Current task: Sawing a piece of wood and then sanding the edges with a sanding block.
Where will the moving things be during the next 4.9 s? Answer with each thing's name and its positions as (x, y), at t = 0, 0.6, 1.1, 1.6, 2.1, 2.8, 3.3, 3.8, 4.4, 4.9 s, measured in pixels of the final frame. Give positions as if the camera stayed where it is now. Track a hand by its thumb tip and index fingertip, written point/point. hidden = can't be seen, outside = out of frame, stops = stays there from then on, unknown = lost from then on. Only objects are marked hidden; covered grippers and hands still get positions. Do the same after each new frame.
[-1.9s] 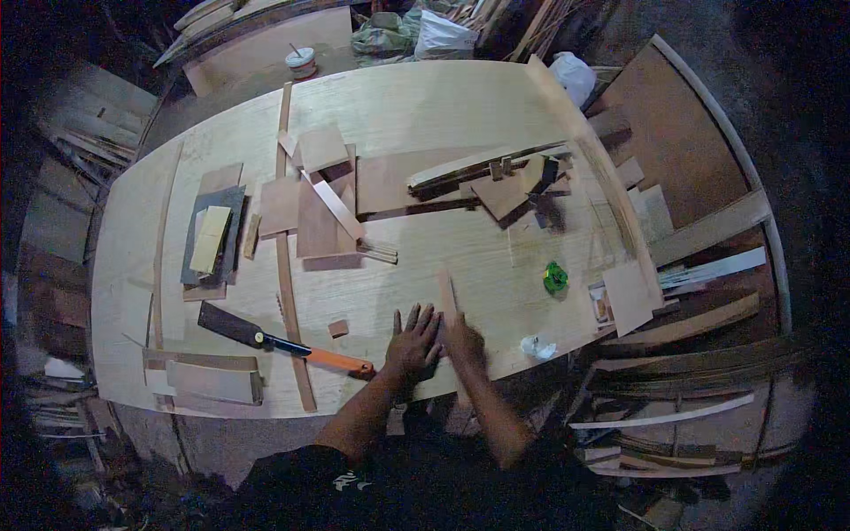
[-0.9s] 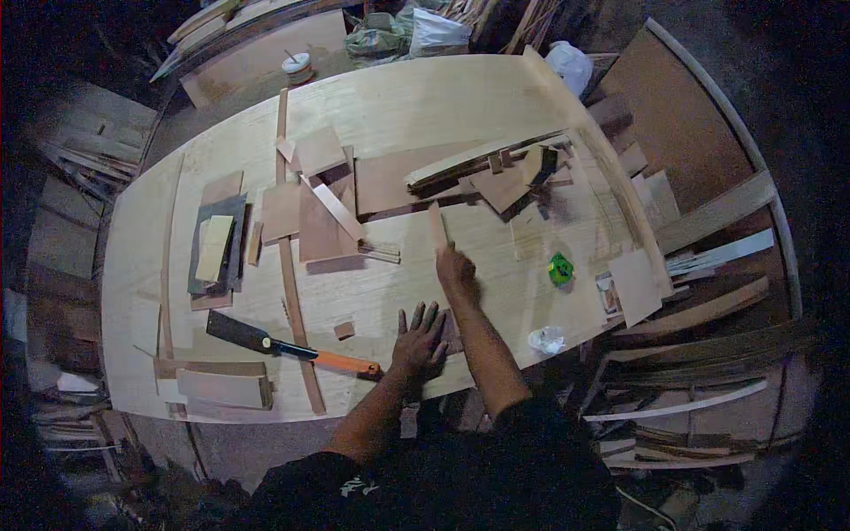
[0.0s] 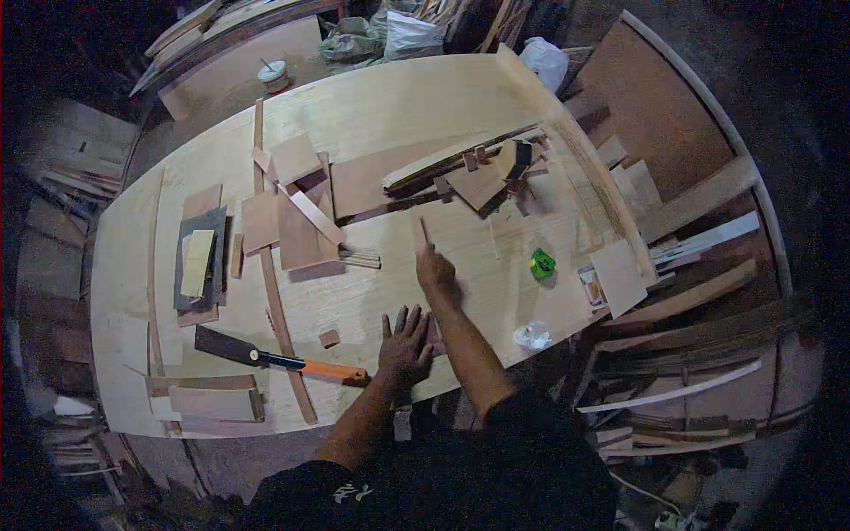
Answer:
long flat wooden strip: (428, 263) (455, 382) (424, 264) (446, 374) (427, 284) (423, 303) (436, 326) (507, 403) (512, 387) (510, 405)
right hand: (423, 256)/(434, 256) (448, 381)/(460, 374) (417, 258)/(428, 259) (450, 370)/(461, 363) (421, 269)/(428, 276) (420, 290)/(430, 290) (435, 322)/(446, 318) (509, 400)/(513, 391) (510, 386)/(523, 357) (531, 396)/(495, 353)

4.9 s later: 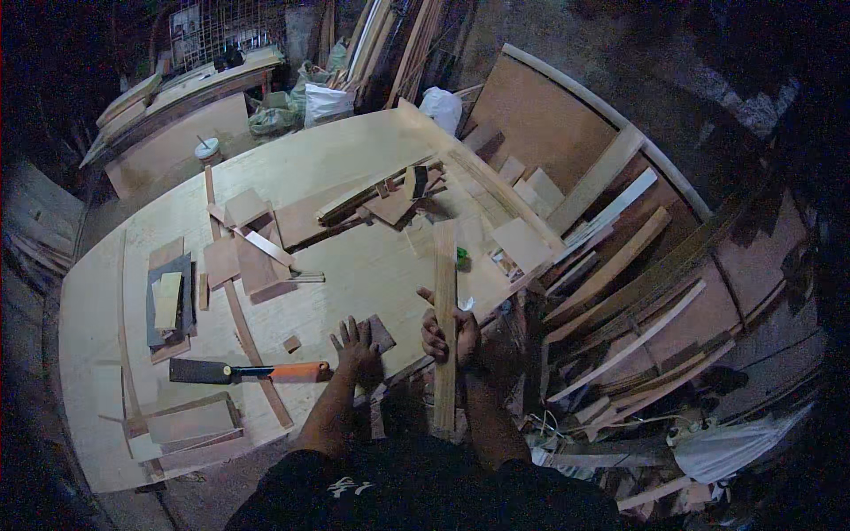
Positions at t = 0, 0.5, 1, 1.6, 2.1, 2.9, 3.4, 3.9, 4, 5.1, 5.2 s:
long flat wooden strip: (445, 328) (450, 321) (442, 308) (439, 325) (436, 339) (437, 343) (428, 358) (436, 350) (433, 351) (416, 341) (425, 333)
right hand: (456, 310)/(421, 291) (465, 301)/(425, 294) (457, 303)/(426, 295) (432, 330)/(419, 303) (435, 308)/(435, 289) (485, 284)/(461, 299) (472, 296)/(443, 307) (480, 283)/(449, 289) (475, 282)/(453, 278) (413, 324)/(407, 318) (423, 313)/(416, 304)

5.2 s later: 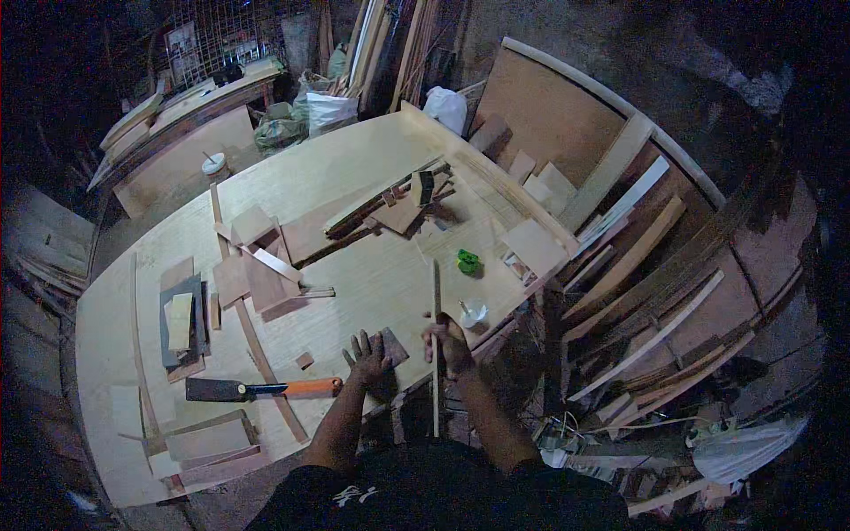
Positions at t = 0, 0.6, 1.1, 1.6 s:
right hand: (433, 327)/(426, 317) (446, 310)/(423, 302) (429, 324)/(424, 302) (417, 331)/(430, 315)

